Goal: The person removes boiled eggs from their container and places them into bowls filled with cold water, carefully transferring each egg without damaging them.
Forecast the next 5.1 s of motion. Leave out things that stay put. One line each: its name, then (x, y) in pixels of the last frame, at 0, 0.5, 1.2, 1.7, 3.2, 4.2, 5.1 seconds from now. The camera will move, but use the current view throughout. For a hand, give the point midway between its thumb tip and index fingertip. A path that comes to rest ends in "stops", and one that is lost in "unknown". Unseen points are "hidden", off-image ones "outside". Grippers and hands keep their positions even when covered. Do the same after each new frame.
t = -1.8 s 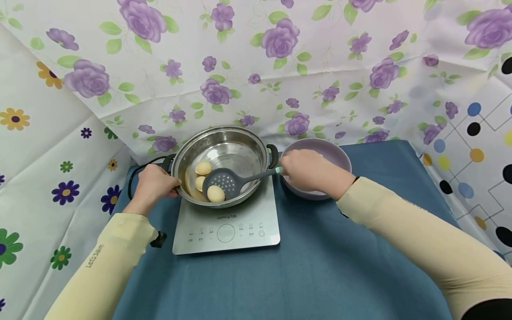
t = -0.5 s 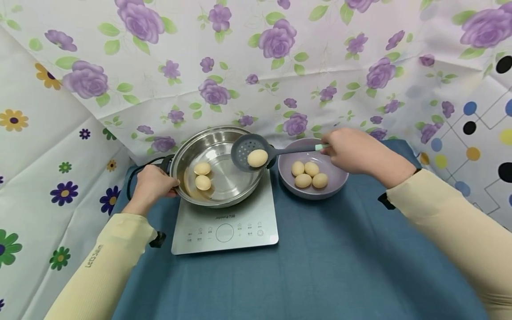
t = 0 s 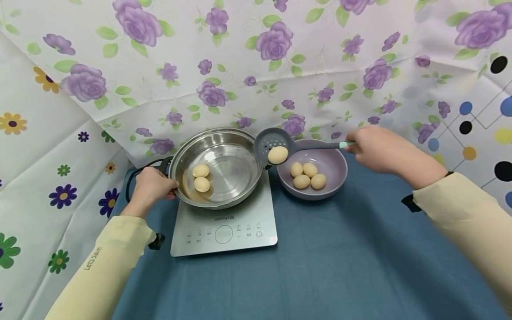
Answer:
gray slotted spoon with mint handle: (294, 146) (317, 146) (333, 151) (332, 166) (328, 171) (332, 166) (325, 146)
beige boiled egg: (278, 155) (301, 153) (317, 157) (318, 172) (302, 182) (312, 186) (312, 186)
right hand: (341, 151) (361, 150) (374, 158) (375, 172) (372, 173) (377, 168) (374, 155)

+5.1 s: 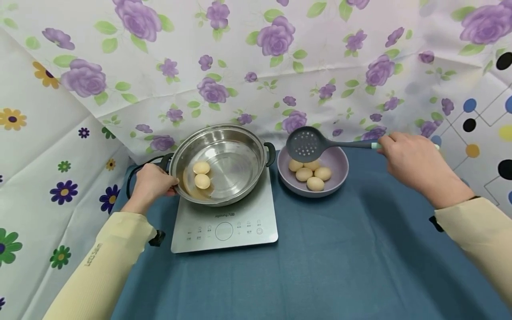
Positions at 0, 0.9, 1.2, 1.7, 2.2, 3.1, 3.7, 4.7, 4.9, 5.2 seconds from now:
gray slotted spoon with mint handle: (326, 143) (250, 126) (237, 136) (231, 141) (226, 153) (221, 172) (232, 168) (241, 141) (242, 150) (240, 161)
beige boiled egg: (201, 168) (201, 168) (201, 168) (201, 168) (193, 175) (198, 192) (237, 183) (231, 171) (231, 177) (229, 188)
beige boiled egg: (202, 181) (202, 181) (202, 181) (202, 181) (200, 186) (212, 193) (236, 171) (230, 172) stops
right hand: (376, 152) (299, 133) (278, 138) (263, 141) (257, 149) (257, 165) (266, 160) (275, 143) (276, 147) (273, 152)

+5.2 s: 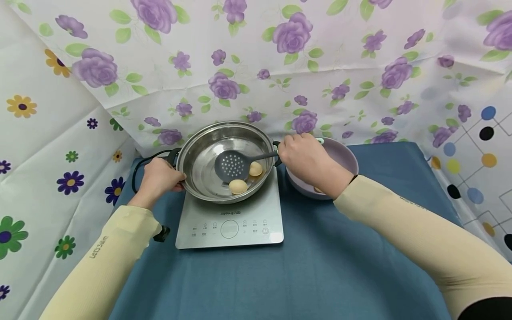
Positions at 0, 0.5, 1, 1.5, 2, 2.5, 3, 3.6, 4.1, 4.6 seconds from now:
gray slotted spoon with mint handle: (250, 160) (248, 174) (253, 174) (265, 159) (295, 147) (327, 147) (336, 163) (335, 172) (335, 169) (335, 164)
beige boiled egg: (238, 187) (231, 193) (233, 189) (243, 171) (271, 156) (304, 152) (314, 167) (312, 178) (311, 176) (313, 174)
right hand: (284, 152) (287, 161) (291, 166) (307, 154) (343, 150) (375, 156) (378, 168) (377, 181) (377, 178) (378, 174)

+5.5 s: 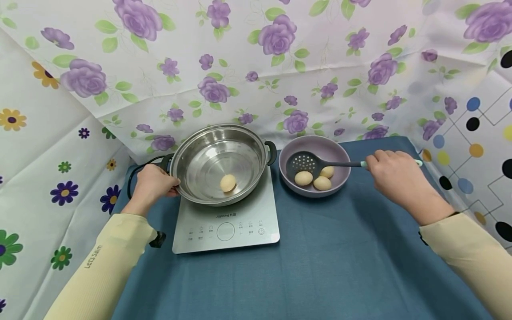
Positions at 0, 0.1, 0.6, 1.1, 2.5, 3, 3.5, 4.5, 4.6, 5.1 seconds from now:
gray slotted spoon with mint handle: (323, 164) (323, 164) (324, 162) (324, 153) (255, 134) (241, 146) (240, 154) (241, 177) (242, 176) (245, 174)
beige boiled egg: (303, 179) (303, 180) (311, 187) stops
beige boiled egg: (228, 183) (228, 183) (228, 183) (228, 183) (228, 183) (228, 183) (228, 183) (222, 193) stops
right hand: (365, 168) (364, 168) (366, 167) (367, 162) (301, 141) (282, 146) (272, 147) (278, 163) stops

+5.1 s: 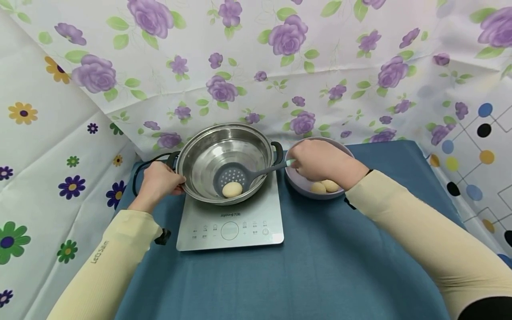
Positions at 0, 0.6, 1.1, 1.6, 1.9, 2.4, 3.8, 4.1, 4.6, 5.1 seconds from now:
gray slotted spoon with mint handle: (252, 174) (261, 162) (280, 151) (299, 143) (310, 142) (323, 144) (326, 167) stops
beige boiled egg: (232, 189) (240, 174) (258, 161) (277, 151) (288, 150) (301, 151) (306, 177) (305, 179) (306, 179) (307, 184)
right hand: (287, 166) (304, 159) (325, 151) (344, 147) (356, 148) (373, 155) (368, 174) (367, 174) (367, 172) (368, 168)

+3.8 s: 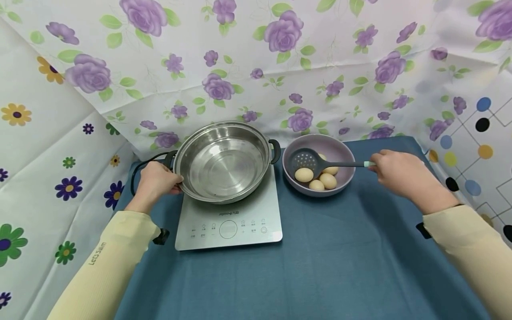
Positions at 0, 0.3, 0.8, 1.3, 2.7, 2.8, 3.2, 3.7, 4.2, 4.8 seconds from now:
gray slotted spoon with mint handle: (324, 164) (324, 164) (324, 163) (323, 161) (329, 153) (329, 153) (334, 144) (348, 137) (362, 135) (367, 142)
right hand: (366, 171) (365, 170) (365, 169) (366, 165) (373, 163) (374, 163) (377, 165) (385, 166) (388, 166) (388, 172)

